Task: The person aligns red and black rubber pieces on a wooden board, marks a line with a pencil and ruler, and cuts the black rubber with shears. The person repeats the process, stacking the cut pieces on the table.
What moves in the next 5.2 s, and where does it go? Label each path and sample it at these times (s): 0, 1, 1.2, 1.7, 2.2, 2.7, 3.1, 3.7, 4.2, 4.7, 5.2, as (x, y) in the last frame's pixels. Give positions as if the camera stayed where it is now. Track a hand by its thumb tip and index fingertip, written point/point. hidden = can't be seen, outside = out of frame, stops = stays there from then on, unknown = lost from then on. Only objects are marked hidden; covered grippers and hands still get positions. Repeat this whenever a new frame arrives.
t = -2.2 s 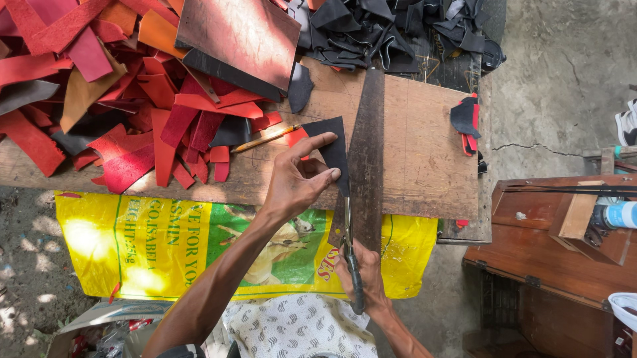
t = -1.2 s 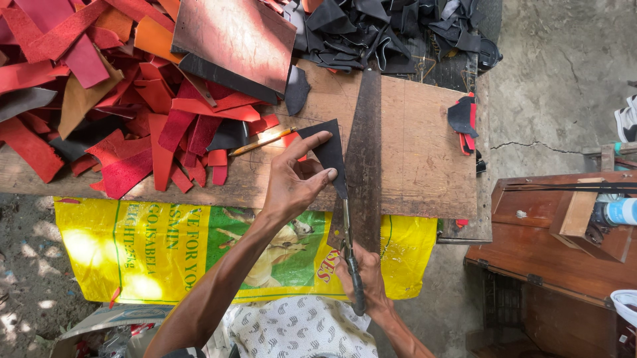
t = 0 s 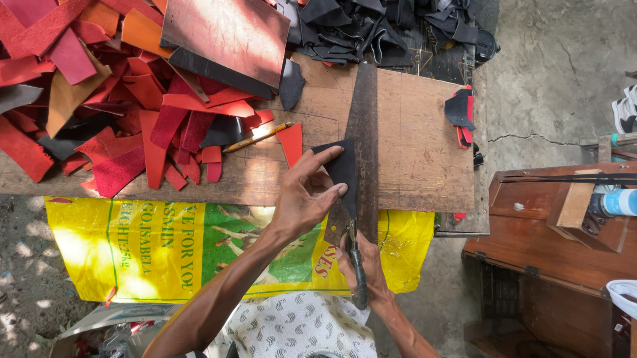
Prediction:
black-handled metal shears: (352, 234) (353, 235) (353, 236) (349, 234) (350, 235) (354, 241) (356, 243) (355, 243) (352, 243) (353, 252) (348, 254)
black triangular rubber piece: (342, 169) (345, 169) (345, 169) (343, 170) (344, 170) (351, 185) (354, 186) (357, 186) (354, 189) (355, 203) (347, 211)
left hand: (343, 190)/(340, 147) (345, 191)/(343, 150) (345, 184)/(343, 151) (342, 181)/(340, 147) (342, 182)/(341, 150) (350, 197)/(351, 165) (353, 198)/(355, 166) (355, 199)/(356, 166) (352, 200)/(353, 170) (351, 213)/(353, 187) (344, 221)/(348, 193)

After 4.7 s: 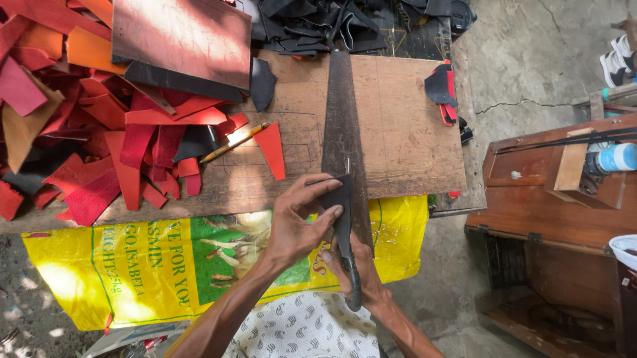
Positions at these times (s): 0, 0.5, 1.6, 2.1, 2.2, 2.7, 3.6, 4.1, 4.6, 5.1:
black-handled metal shears: (347, 247) (343, 249) (331, 232) (356, 128) (356, 134) (353, 139) stops
black triangular rubber piece: (340, 199) (334, 208) (318, 198) (244, 148) (238, 158) (228, 145) (314, 141) (329, 136) (385, 118) (389, 119)
red tapered rubber piece: (271, 147) (271, 147) (271, 147) (271, 147) (271, 147) (272, 146) (329, 164) (341, 155) (370, 160) (379, 153)
left hand: (338, 210)/(337, 183) (333, 218)/(333, 189) (315, 204)/(313, 173) (252, 160)/(239, 137) (246, 173)/(234, 149) (241, 175)/(231, 150) (314, 162)/(309, 143) (321, 158)/(321, 140) (362, 153)/(353, 106) (361, 145)/(360, 128)
right hand: (325, 253)/(333, 245) (328, 254)/(332, 248) (311, 241)/(315, 234) (345, 163)/(377, 145) (340, 165)/(363, 141) (268, 151)/(281, 129) (333, 147)/(327, 154) (338, 148)/(338, 152) (364, 148)/(355, 147) (378, 142)/(370, 137)

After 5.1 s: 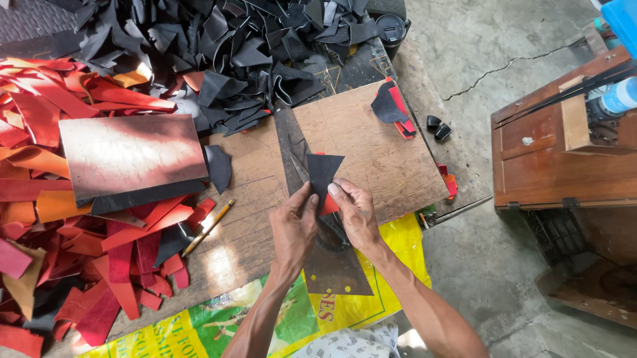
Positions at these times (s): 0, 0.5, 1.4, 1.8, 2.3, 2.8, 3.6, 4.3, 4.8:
black triangular rubber piece: (322, 174) (393, 91) (367, 110) stops
red tapered rubber piece: (329, 204) (404, 117) (387, 124) stops
brown rectangular board with black edge: (134, 161) (134, 161) (134, 161) (133, 164) outside outside stops
long crimson rubber strip: outside outside outside outside outside outside (164, 258) (265, 229) (270, 225)
left hand: (313, 199)/(308, 183) (291, 213)/(273, 186) (188, 244)/(183, 239) (132, 191)/(74, 175) outside outside (194, 289)/(193, 279) (226, 282)/(228, 264) (254, 240)/(245, 214)
right hand: (332, 188)/(325, 184) (394, 102)/(403, 95) (334, 190)/(334, 184) (275, 228)/(271, 223) (276, 229)/(270, 223) (272, 223)/(267, 215) (249, 232)/(240, 225) (309, 180)/(304, 174) (247, 100)/(235, 80)

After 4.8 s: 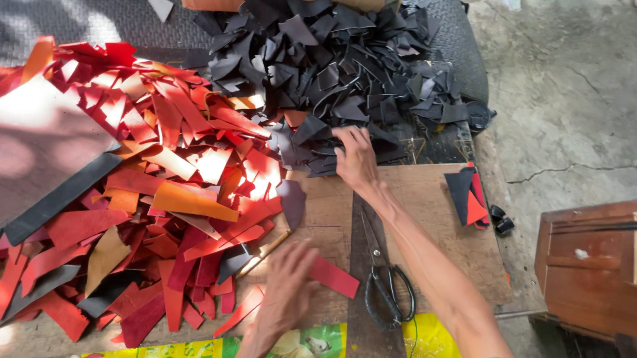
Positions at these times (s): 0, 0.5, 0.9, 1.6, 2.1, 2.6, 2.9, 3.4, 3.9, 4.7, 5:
long crimson rubber strip: (328, 274) (317, 280) (317, 280) (317, 280) (317, 280) (317, 280) (317, 280) (316, 285) (313, 287) (310, 283) (306, 290)
black irregular rubber scrap: (343, 147) (322, 167) (318, 249) (319, 249) (339, 220) (351, 233) (329, 258) (321, 262) (314, 267) (311, 263) (312, 268)
left hand: (309, 284)/(310, 257) (281, 225)/(301, 217) (303, 245)/(305, 232) (295, 250)/(298, 230) (327, 246)/(317, 211) (324, 257)/(329, 245) (301, 250)/(299, 244) (291, 281)/(279, 271) (286, 277)/(281, 263) (280, 275)/(272, 272) (282, 283)/(273, 269)
right hand: (340, 152)/(337, 134) (323, 173)/(326, 175) (348, 244)/(333, 239) (340, 255)/(337, 233) (339, 222)/(336, 209) (354, 231)/(362, 218) (348, 249)/(350, 231) (347, 254)/(334, 248) (335, 263)/(320, 252) (343, 258)/(320, 254) (342, 280)/(320, 255)

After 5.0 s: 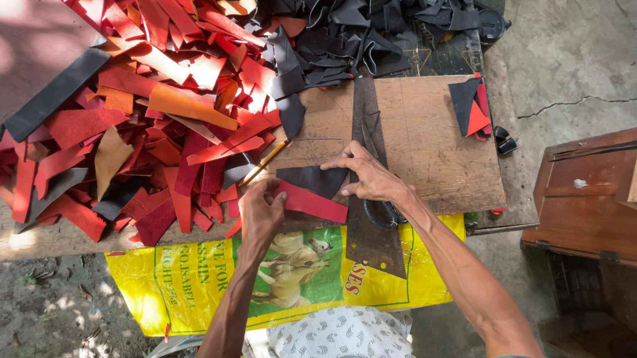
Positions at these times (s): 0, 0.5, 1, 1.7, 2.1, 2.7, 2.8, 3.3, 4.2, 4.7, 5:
long crimson rubber strip: (311, 202) (311, 203) (302, 206) (281, 181) (281, 181) (280, 189) (277, 164) (269, 112) stops
black irregular rubber scrap: (317, 180) (317, 181) (310, 180) (320, 181) (324, 186) (309, 193) (309, 193) (309, 200) (306, 196) stops
red-orange triangular rubber piece: (84, 126) (84, 126) (84, 126) (84, 126) (98, 122) (264, 223) (260, 212) (265, 211) (280, 211) (260, 210) (270, 208)
left hand: (287, 196)/(278, 183) (290, 203)/(281, 185) (280, 203)/(272, 186) (135, 168)/(128, 157) (109, 125)/(93, 117) (253, 193)/(246, 194) (270, 217)/(265, 194) (266, 187)/(268, 185) (284, 183)/(281, 181) (277, 175)/(272, 174) (195, 171)/(172, 164)
right hand: (345, 195)/(324, 170) (343, 183)/(325, 170) (334, 189)/(323, 168) (333, 191)/(321, 168) (336, 193)/(326, 172) (309, 187)/(306, 178) (314, 169)/(310, 159) (326, 206)/(299, 200) (316, 214)/(305, 196) (315, 213)/(305, 191) (314, 212)/(307, 188)

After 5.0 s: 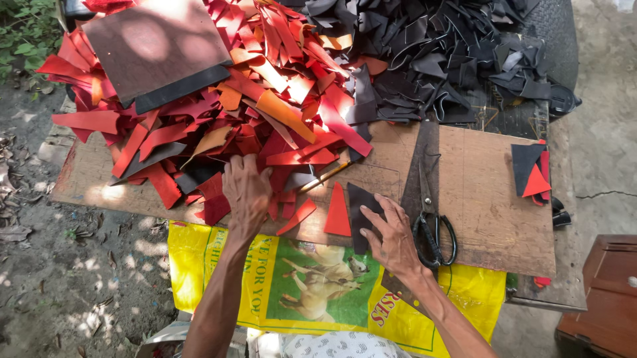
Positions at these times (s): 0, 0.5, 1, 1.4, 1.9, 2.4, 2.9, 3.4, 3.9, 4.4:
black irregular rubber scrap: (361, 213) (368, 213) (384, 204) (384, 202) (386, 205) (388, 203) (385, 202) (384, 203) (384, 196) (383, 197)
crimson flared rubber piece: hidden (274, 193) (357, 221) (362, 212) (362, 211) (365, 209) (362, 211) (360, 213) (363, 208) (361, 207)
left hand: (269, 167)/(252, 156) (252, 197)/(251, 193) (351, 211)/(357, 203) (360, 205)/(360, 187) (360, 208)/(363, 186) (362, 212)/(364, 187) (358, 212)/(361, 186) (356, 216)/(357, 192) (359, 214)/(363, 191) (363, 229)/(362, 193)
right hand: (364, 232)/(364, 208) (375, 220)/(382, 199) (392, 203)/(396, 178) (380, 222)/(380, 198) (376, 233)/(382, 191) (381, 242)/(383, 201) (380, 242)/(381, 199) (383, 238)/(381, 205) (374, 233)/(372, 201) (374, 239)/(373, 195)

